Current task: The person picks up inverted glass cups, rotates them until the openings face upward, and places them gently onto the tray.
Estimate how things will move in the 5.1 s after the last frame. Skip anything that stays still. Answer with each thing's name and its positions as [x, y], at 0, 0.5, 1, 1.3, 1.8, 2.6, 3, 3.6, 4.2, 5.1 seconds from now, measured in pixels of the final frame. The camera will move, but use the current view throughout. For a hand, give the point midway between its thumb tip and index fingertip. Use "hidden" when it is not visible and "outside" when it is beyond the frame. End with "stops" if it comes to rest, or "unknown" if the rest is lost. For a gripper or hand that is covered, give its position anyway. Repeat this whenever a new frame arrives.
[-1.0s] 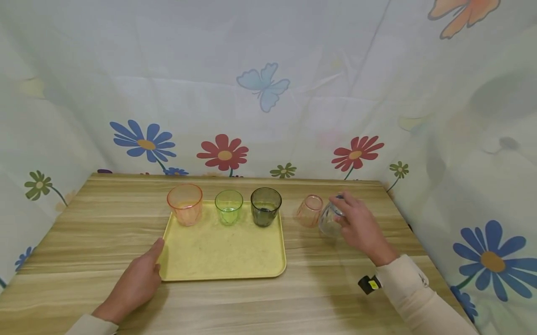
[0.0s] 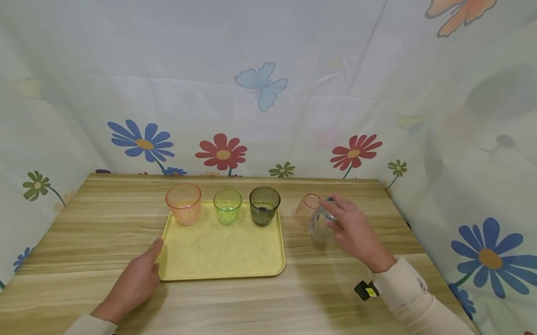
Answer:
blue transparent glass cup: [324, 220] [317, 222] [308, 225] [304, 226] [296, 227] [281, 227] [272, 228] [255, 228] [242, 230] [217, 230]
right hand: [317, 210] [309, 212] [301, 216] [296, 219] [289, 219] [272, 219] [262, 219] [245, 219] [231, 221] [206, 222]

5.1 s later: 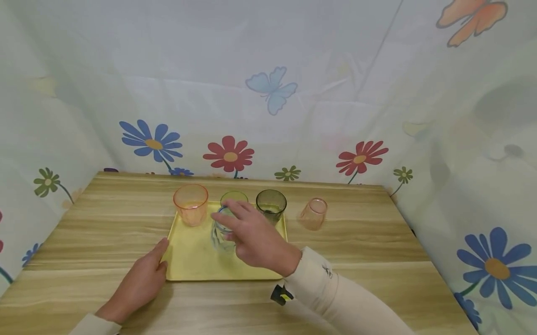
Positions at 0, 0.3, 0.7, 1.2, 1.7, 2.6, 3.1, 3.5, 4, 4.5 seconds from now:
blue transparent glass cup: [225, 231] [217, 230] [210, 231] [204, 233] [204, 233] [195, 229] [192, 228] [189, 227] [188, 220] [188, 226]
left hand: [165, 247] [166, 247] [170, 249] [186, 243] [191, 236] [185, 233] [182, 228] [175, 221] [170, 213] [171, 217]
right hand: [215, 223] [207, 224] [203, 220] [205, 214] [211, 209] [200, 227] [185, 237] [190, 225] [198, 209] [197, 213]

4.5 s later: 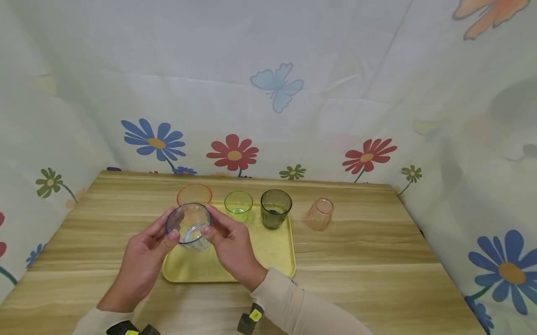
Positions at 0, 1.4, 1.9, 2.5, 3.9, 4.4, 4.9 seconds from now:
blue transparent glass cup: [191, 227] [193, 241] stops
left hand: [174, 218] [179, 228] [180, 226] [177, 233] [168, 250] stops
right hand: [201, 215] [201, 226] [204, 223] [208, 228] [283, 212] [301, 201] [307, 203]

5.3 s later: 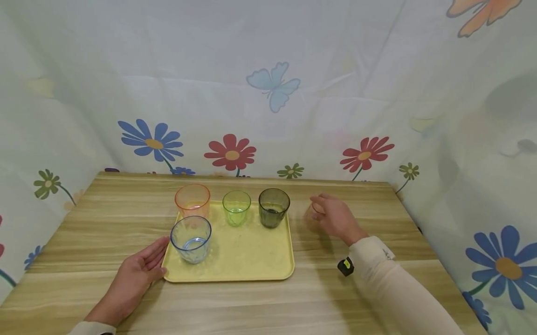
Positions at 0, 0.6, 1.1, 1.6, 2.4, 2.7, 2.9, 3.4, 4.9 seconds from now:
small pink transparent glass cup: [314, 213] [315, 212] [314, 212] [310, 216] [297, 220] [290, 222] [285, 223] [274, 224] [252, 228]
left hand: [166, 251] [166, 251] [166, 251] [167, 251] [167, 251] [167, 251] [167, 251] [166, 251] [165, 227]
right hand: [305, 204] [305, 205] [304, 204] [300, 205] [286, 210] [279, 212] [275, 213] [264, 214] [247, 211]

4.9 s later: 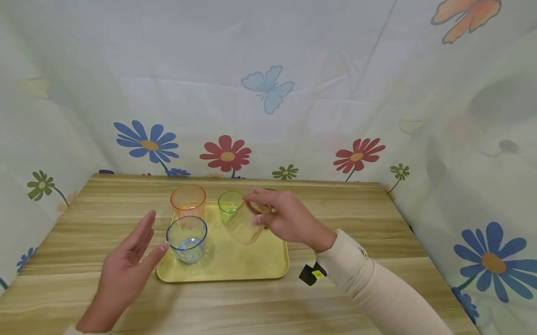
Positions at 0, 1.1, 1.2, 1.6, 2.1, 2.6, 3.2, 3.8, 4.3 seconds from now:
small pink transparent glass cup: [247, 221] [240, 224] [239, 223] [232, 222] [233, 212] [235, 208] [235, 212] [235, 219] hidden
left hand: [161, 226] [219, 215] [219, 214] [215, 209] [215, 203] [218, 198] [218, 201] [219, 207] unknown
right hand: [242, 209] [241, 198] [240, 197] [233, 208] [238, 202] [245, 195] [244, 199] [244, 206] unknown

